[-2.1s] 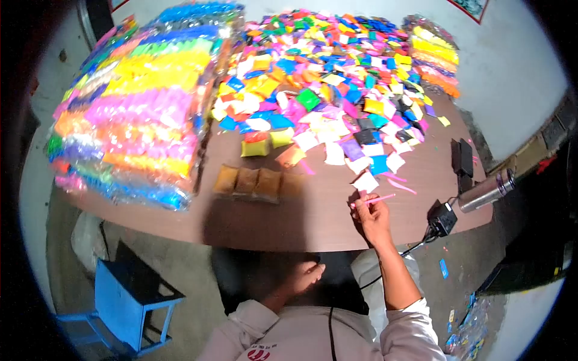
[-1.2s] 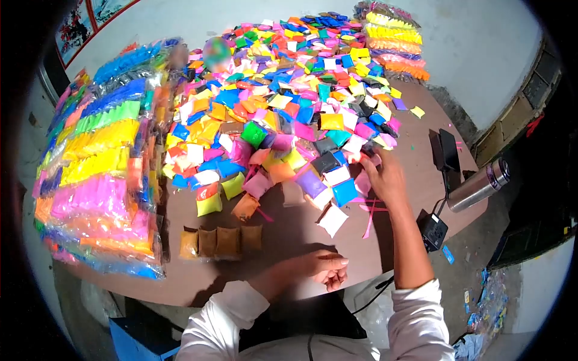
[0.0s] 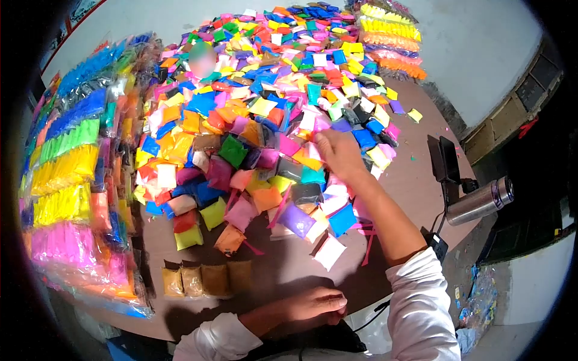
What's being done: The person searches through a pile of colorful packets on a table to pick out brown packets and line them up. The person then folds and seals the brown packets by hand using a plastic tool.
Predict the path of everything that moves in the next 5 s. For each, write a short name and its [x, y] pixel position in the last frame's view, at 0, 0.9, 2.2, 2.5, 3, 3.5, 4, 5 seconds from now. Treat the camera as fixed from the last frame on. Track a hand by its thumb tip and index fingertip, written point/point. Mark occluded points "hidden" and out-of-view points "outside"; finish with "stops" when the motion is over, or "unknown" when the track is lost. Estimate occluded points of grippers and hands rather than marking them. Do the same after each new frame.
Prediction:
brown packet in clear plastic: hidden hidden hidden [316, 99] [326, 95] [359, 214] [334, 288] [337, 292]
left hand: [345, 299]/[342, 311] [342, 300]/[341, 315] [344, 301]/[339, 315] [336, 295]/[335, 312] [339, 304]/[336, 314] [332, 294]/[336, 304] [316, 286]/[324, 295] [332, 299]/[324, 300]
right hand: [317, 140]/[321, 135] [293, 111]/[300, 96] [318, 93]/[314, 93] [323, 101]/[323, 95] [333, 90]/[330, 97] [382, 198]/[358, 202] [344, 277]/[336, 275] [338, 285]/[333, 281]

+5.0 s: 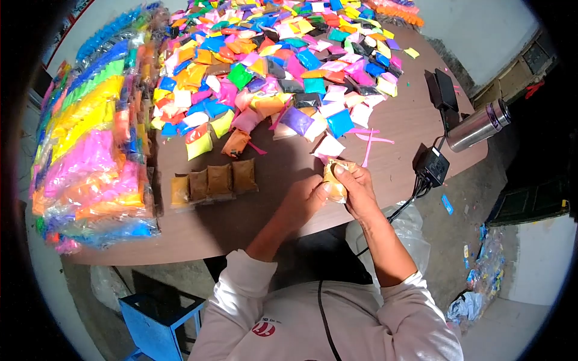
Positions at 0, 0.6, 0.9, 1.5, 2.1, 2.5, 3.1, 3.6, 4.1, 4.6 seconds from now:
brown packet in clear plastic: [335, 181] [338, 185] [331, 177] [335, 182] [330, 176] [334, 176] [328, 172] [323, 168] stops
left hand: [330, 187]/[323, 195] [332, 193]/[323, 197] [324, 184]/[320, 196] [331, 189]/[324, 198] [323, 183]/[319, 197] [324, 186]/[320, 197] [315, 178]/[319, 194] [316, 175]/[323, 191] stops
right hand: [335, 171]/[330, 168] [336, 173]/[330, 168] [339, 170]/[330, 164] [338, 172]/[331, 169] [339, 181]/[327, 173] [337, 180]/[329, 176] [349, 190]/[346, 164] [335, 190]/[340, 178] [334, 186]/[341, 177] [339, 184]/[342, 170]

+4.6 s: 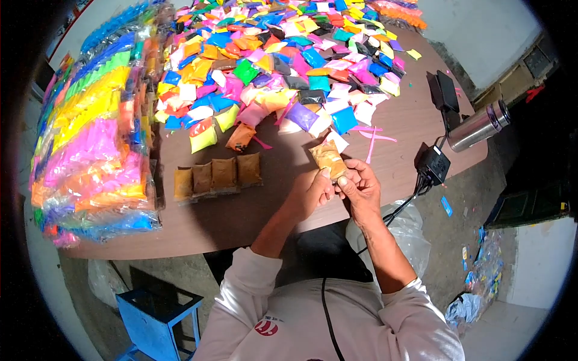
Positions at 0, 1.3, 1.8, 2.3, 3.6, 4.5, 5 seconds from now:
brown packet in clear plastic: [329, 161] [333, 163] [332, 163] [336, 162] [341, 164] [340, 164] [342, 169]
left hand: [324, 169]/[330, 190] [329, 171]/[329, 196] [328, 173]/[328, 197] [339, 178]/[336, 192] [336, 186]/[335, 199] [333, 186]/[333, 201] [337, 189]/[334, 204]
right hand: [344, 178]/[346, 165] [345, 176]/[343, 170] [354, 175]/[347, 164] [350, 171]/[342, 170] [346, 172]/[342, 179] [343, 185]/[337, 181] [350, 170]/[341, 159]

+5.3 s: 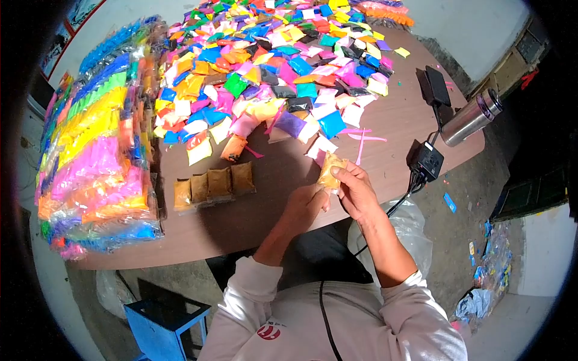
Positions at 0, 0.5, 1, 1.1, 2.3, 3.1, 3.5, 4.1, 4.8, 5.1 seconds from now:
brown packet in clear plastic: [332, 172] [334, 174] [331, 174] [331, 174] [332, 175] [333, 176] [330, 173] [324, 173] [332, 199] [331, 192]
left hand: [325, 191]/[325, 206] [325, 192]/[324, 207] [323, 193]/[323, 208] [322, 193]/[323, 209] [322, 194]/[323, 210] [322, 196]/[323, 210] [320, 193]/[323, 208] [316, 187]/[317, 208] [320, 183]/[327, 193] [323, 190]/[327, 197]
right hand: [336, 172]/[328, 163] [330, 169]/[326, 159] [340, 170]/[327, 165] [342, 169]/[331, 167] [335, 165]/[328, 160] [343, 164]/[330, 163] [334, 174]/[321, 164] [329, 195]/[332, 174] [353, 204]/[336, 194] [344, 181]/[341, 169]

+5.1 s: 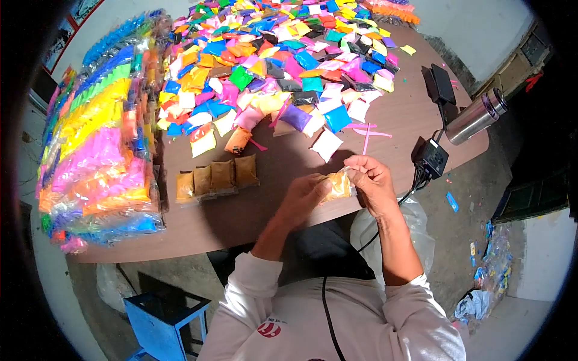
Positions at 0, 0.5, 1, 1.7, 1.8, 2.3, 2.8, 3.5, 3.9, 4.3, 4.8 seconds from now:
brown packet in clear plastic: [336, 186] [332, 183] [331, 183] [336, 190] [336, 191] [333, 200] stops
left hand: [329, 183]/[332, 192] [323, 180]/[326, 186] [323, 181]/[328, 187] [341, 203]/[340, 193] [341, 204]/[338, 194] [339, 204]/[337, 193] [339, 207]/[335, 195] [335, 205]/[334, 194] [340, 206]/[336, 196] [341, 208]/[330, 201] [338, 204]/[332, 195]
right hand: [350, 175]/[347, 163] [349, 182]/[351, 170] [352, 181]/[351, 172] [353, 181]/[349, 175] [352, 185]/[347, 179] [346, 190]/[341, 186] [345, 210]/[342, 198] [339, 209]/[331, 197] [345, 207]/[343, 192] [344, 206]/[341, 195] [336, 206]/[332, 197]

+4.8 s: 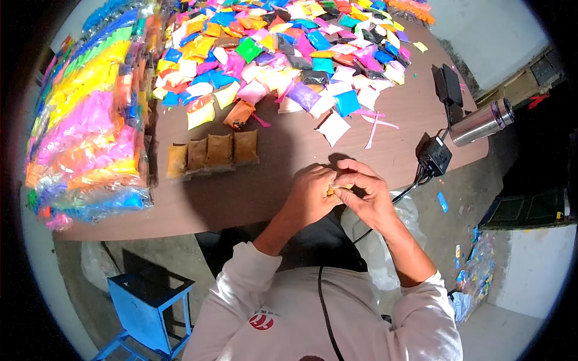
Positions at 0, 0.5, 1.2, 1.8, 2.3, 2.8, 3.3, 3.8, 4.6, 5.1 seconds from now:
brown packet in clear plastic: [336, 190] [338, 185] [345, 179] [349, 176] [349, 178] [318, 143] [243, 142] [235, 148] [242, 148] [242, 148]
left hand: [342, 190]/[337, 181] [344, 193]/[338, 185] [339, 181]/[333, 186] [335, 182]/[338, 177] [328, 174]/[329, 185] [334, 185]/[328, 185] [334, 188]/[325, 172] [334, 185]/[329, 171] [346, 194]/[347, 184] [345, 190]/[336, 191]
right hand: [341, 193]/[338, 182] [352, 185]/[352, 182] [357, 172]/[353, 171] [367, 167]/[365, 166] [364, 175]/[364, 174] [331, 142]/[332, 132] [247, 139]/[249, 141] [241, 151]/[239, 136] [242, 149]/[234, 125] [207, 56]/[200, 41]

